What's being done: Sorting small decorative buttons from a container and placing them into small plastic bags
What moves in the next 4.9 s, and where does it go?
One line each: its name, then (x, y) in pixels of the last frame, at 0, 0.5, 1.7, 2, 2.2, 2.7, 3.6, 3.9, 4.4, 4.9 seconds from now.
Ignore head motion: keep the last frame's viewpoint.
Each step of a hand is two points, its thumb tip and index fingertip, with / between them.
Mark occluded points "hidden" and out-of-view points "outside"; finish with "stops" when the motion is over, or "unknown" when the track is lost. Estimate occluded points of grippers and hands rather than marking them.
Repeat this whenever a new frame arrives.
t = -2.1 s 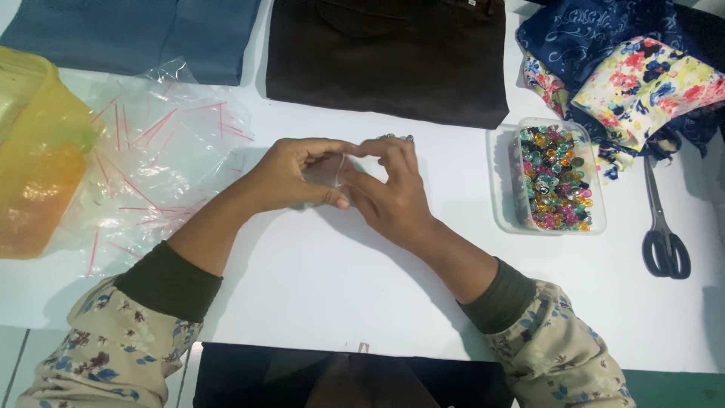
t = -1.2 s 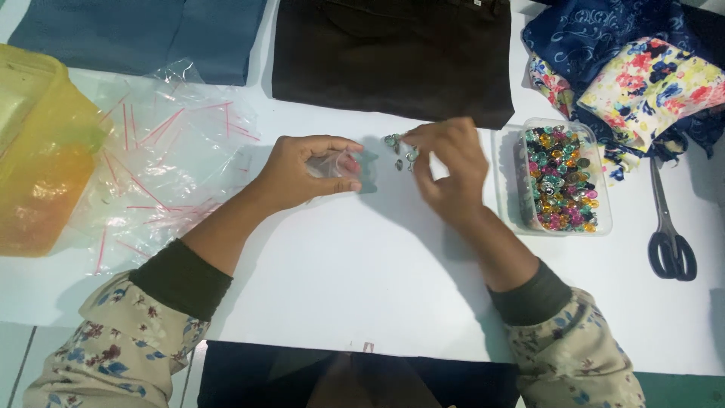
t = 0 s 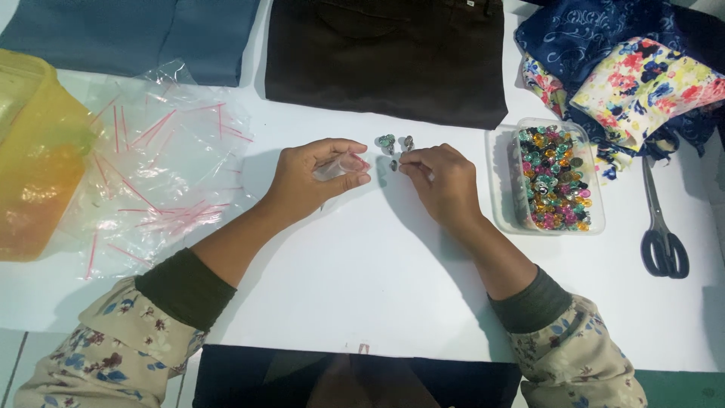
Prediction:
small clear zip bag: (341, 167) (356, 173) (352, 173) stops
gray translucent button: (393, 165) (377, 160) hidden hidden hidden hidden hidden hidden hidden hidden
gray translucent button: (408, 141) (408, 141) (408, 141) (408, 141) (408, 141) (408, 141) (408, 141) (401, 146) (393, 149) hidden
left hand: (367, 179)/(365, 153) (381, 191)/(376, 163) (378, 190)/(374, 159) (377, 190)/(375, 159) (377, 191)/(375, 160) (376, 190)/(374, 158) (375, 191)/(374, 160) (375, 191)/(374, 161) (375, 187)/(375, 155) (376, 188)/(373, 155)
right hand: (407, 165)/(403, 161) (387, 155)/(387, 146) (382, 165)/(374, 157) (407, 151)/(402, 140) (405, 160)/(403, 152) (397, 154)/(391, 148) (428, 141)/(421, 126) (410, 156)/(403, 138) (401, 151)/(398, 145) (398, 160)/(396, 132)

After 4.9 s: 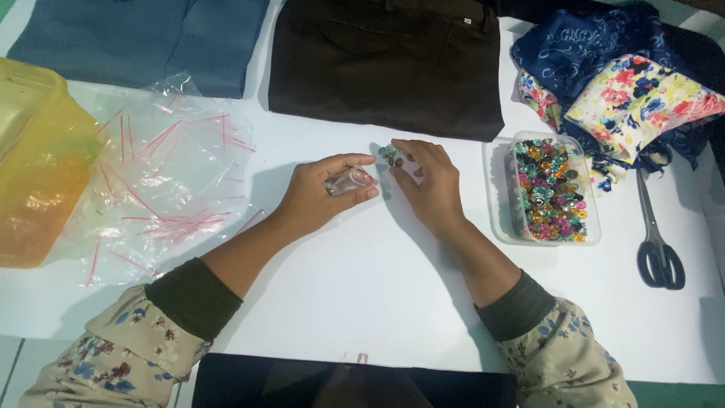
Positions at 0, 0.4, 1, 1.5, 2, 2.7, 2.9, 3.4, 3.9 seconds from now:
right hand: (398, 169)/(396, 142) (387, 166)/(392, 142) (390, 164)/(384, 149) (395, 168)/(385, 154) (365, 167)/(367, 139) (386, 162)/(376, 149) (391, 160)/(382, 148) (374, 158)/(373, 134) (387, 164)/(375, 148)

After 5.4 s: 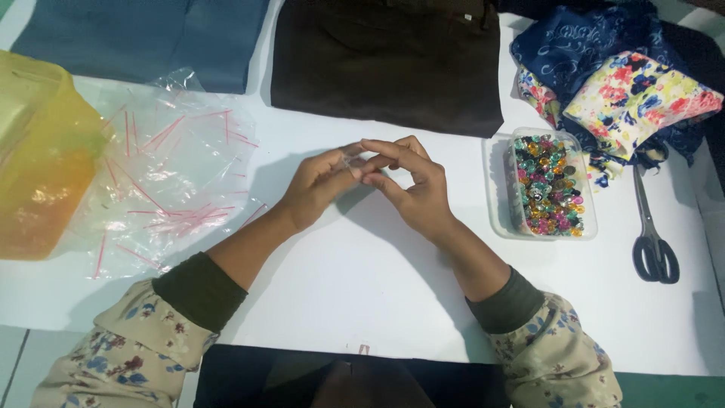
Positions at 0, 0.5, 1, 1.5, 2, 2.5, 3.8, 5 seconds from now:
small clear zip bag: (350, 162) (356, 170) (320, 170) outside outside outside hidden hidden
left hand: (366, 170)/(372, 165) (372, 185)/(381, 197) (328, 176)/(333, 167) outside outside outside (495, 197)/(504, 193) (546, 199)/(554, 180)
right hand: (364, 176)/(363, 142) (350, 166)/(352, 153) (354, 156)/(360, 147) (39, 198)/(27, 191) outside outside (557, 180)/(554, 162) (563, 189)/(563, 180)

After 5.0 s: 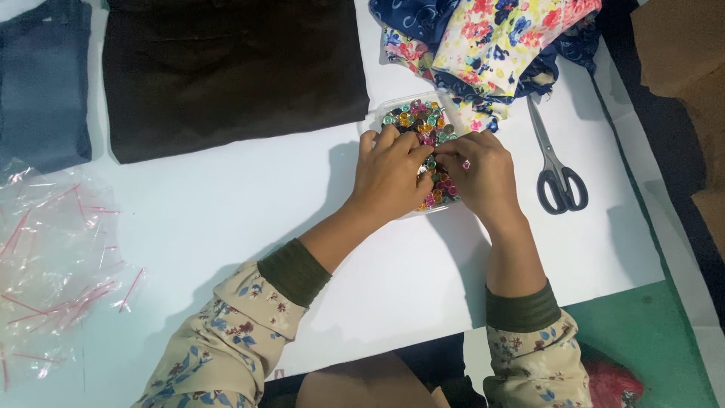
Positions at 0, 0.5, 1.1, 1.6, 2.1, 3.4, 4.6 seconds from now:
round black button: hidden hidden hidden hidden hidden (420, 157) (263, 167)
round black button: hidden hidden hidden hidden hidden (426, 163) (281, 174)
left hand: (425, 174)/(428, 152) (426, 167)/(428, 155) (411, 152)/(426, 146) (426, 166)/(422, 159) (427, 174)/(419, 167) (412, 164)/(415, 157) (258, 169)/(262, 164)
right hand: (443, 157)/(439, 149) (443, 158)/(439, 152) (445, 162)/(438, 155) (451, 164)/(444, 155) (436, 169)/(440, 158) (428, 166)/(428, 158) (288, 172)/(283, 166)

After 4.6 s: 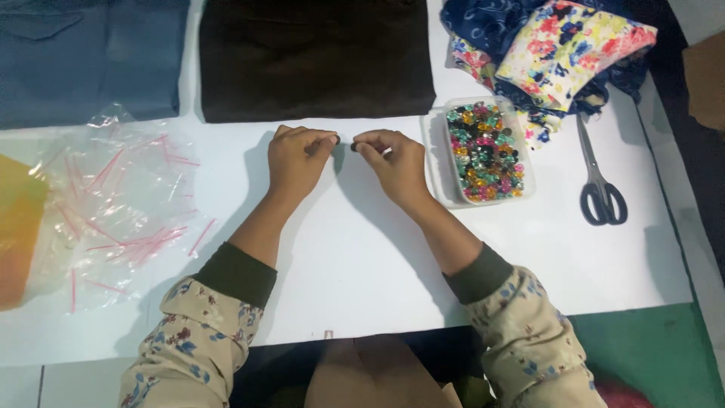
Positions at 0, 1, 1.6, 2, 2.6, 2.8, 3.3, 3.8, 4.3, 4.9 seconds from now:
round black button: (355, 146) (335, 139) stops
left hand: (331, 141)/(335, 137) (321, 137)/(321, 122) (458, 172)/(461, 164) (460, 166)/(455, 164) (465, 157)/(460, 161) (464, 154)/(461, 160) (466, 156)/(470, 151) (468, 158)/(465, 158) (467, 157)/(466, 159) (479, 145)/(480, 147)
right hand: (360, 146)/(357, 139) (349, 143)/(341, 134) (496, 136)/(493, 124) (491, 148)/(486, 137) (489, 150)/(487, 140) (489, 152)/(486, 141) (488, 155)/(484, 144) (481, 158)/(480, 149) (491, 146)/(493, 144) (497, 142)/(500, 140)

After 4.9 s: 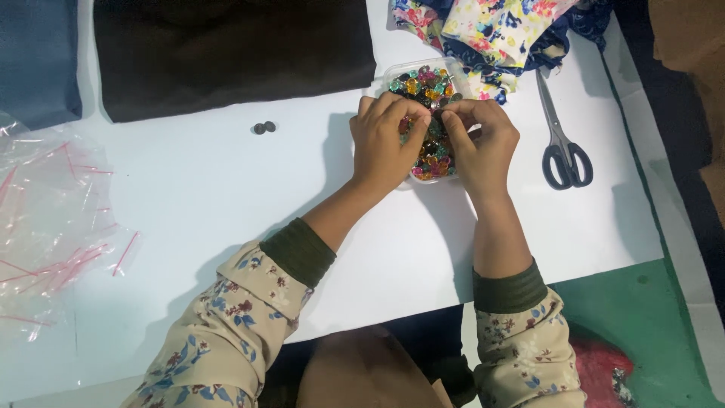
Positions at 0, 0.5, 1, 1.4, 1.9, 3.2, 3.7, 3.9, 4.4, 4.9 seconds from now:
round black button: (432, 116) (295, 132) (254, 139) (252, 141) hidden (264, 137) stops
round black button: (443, 113) (357, 121) (275, 128) (268, 137) stops
left hand: (424, 117)/(425, 120) (292, 131)/(289, 131) (248, 143)/(247, 140) (246, 144)/(246, 134) (250, 143)/(252, 134) (443, 111)/(447, 97) (439, 109)/(445, 100) (436, 107)/(445, 105) (434, 111)/(441, 103) (380, 132)/(381, 127)
right hand: (445, 112)/(447, 109) (395, 136)/(386, 136) (280, 129)/(280, 128) (272, 137)/(270, 134) (291, 162)/(290, 160) (452, 102)/(451, 99) (474, 93)/(470, 85) (465, 93)/(457, 84) (458, 94)/(465, 92) (383, 104)/(381, 111)

